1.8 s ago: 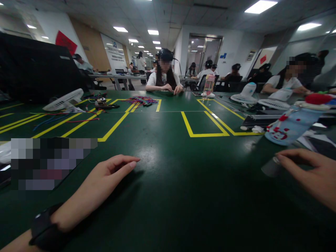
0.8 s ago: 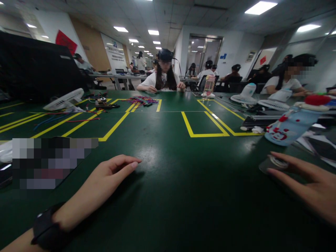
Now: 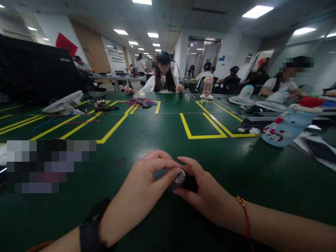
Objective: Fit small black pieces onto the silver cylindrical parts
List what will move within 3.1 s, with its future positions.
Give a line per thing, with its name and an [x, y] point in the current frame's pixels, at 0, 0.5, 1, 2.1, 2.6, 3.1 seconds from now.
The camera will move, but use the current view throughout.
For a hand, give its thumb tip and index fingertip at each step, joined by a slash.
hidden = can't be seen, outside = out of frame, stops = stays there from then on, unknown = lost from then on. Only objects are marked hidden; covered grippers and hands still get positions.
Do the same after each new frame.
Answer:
silver cylindrical motor: [178, 178] [192, 178] [271, 172] [271, 172] [271, 172] hidden
small black ring piece: [180, 172] [171, 184] [171, 184] hidden hidden hidden
left hand: [179, 169]/[184, 172] [164, 181]/[169, 171] [132, 169]/[136, 165] [135, 171]/[137, 162] stops
right hand: [179, 192]/[178, 159] [195, 187]/[189, 165] [263, 174]/[275, 151] unknown

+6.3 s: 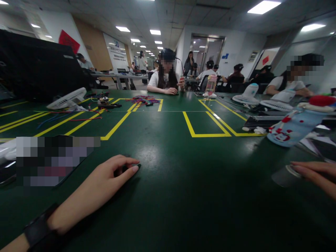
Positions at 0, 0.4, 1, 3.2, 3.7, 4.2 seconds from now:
silver cylindrical motor: [286, 176] [240, 176] [181, 176] [283, 173] [283, 173] [253, 164]
left hand: [137, 169]/[139, 162] [139, 168]/[140, 163] [170, 171]/[173, 161] [133, 170]/[137, 162] [134, 170]/[137, 162] [137, 172]/[140, 163]

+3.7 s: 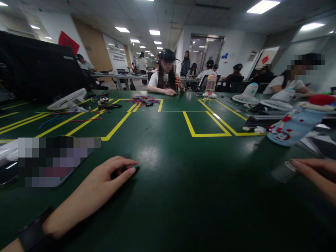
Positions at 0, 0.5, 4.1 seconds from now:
silver cylindrical motor: [284, 172] [255, 164] [228, 164]

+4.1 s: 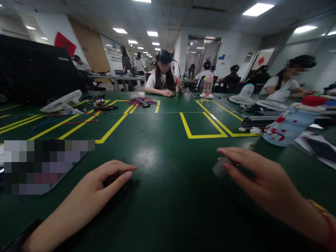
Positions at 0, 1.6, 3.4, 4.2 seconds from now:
silver cylindrical motor: [222, 167] [295, 169] [252, 160] [183, 179]
left hand: [132, 175]/[137, 168] [134, 174]/[139, 165] [138, 176]/[142, 174] [182, 173]/[187, 174]
right hand: [231, 169]/[222, 153] [255, 165]/[267, 140] [244, 171]/[240, 155] [180, 196]/[178, 165]

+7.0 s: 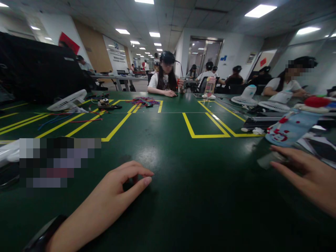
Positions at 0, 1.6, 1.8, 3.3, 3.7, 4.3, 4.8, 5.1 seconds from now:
silver cylindrical motor: [270, 160] [288, 164] hidden [285, 167] [285, 167] [232, 170] [184, 172] [185, 170]
small black ring piece: hidden [176, 181] [176, 181] hidden hidden hidden [182, 168] [182, 159]
left hand: [150, 179]/[154, 176] [138, 167]/[139, 159] [142, 167]/[142, 161] [141, 168]/[143, 165] [141, 169]/[144, 165] [143, 169]/[146, 167] [164, 171]/[168, 164] [180, 159]/[184, 162]
right hand: [265, 164]/[260, 148] [280, 167]/[290, 156] [251, 170]/[257, 148] unknown

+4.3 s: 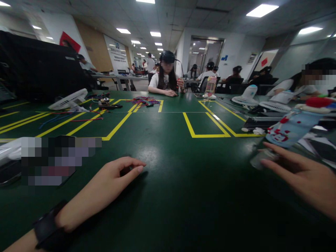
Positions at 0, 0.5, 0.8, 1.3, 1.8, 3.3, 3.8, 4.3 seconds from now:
silver cylindrical motor: [233, 169] [184, 171] [185, 169] [194, 171] [295, 161] [295, 161] [295, 161] [263, 153]
small black ring piece: hidden [182, 167] [183, 159] [175, 176] [175, 176] hidden hidden hidden
left hand: [144, 168]/[146, 166] [165, 170]/[168, 163] [181, 158]/[184, 161] [171, 169]/[175, 164] [140, 160]/[143, 160] [134, 179]/[154, 170] [142, 177]/[152, 170] [143, 175]/[152, 170]

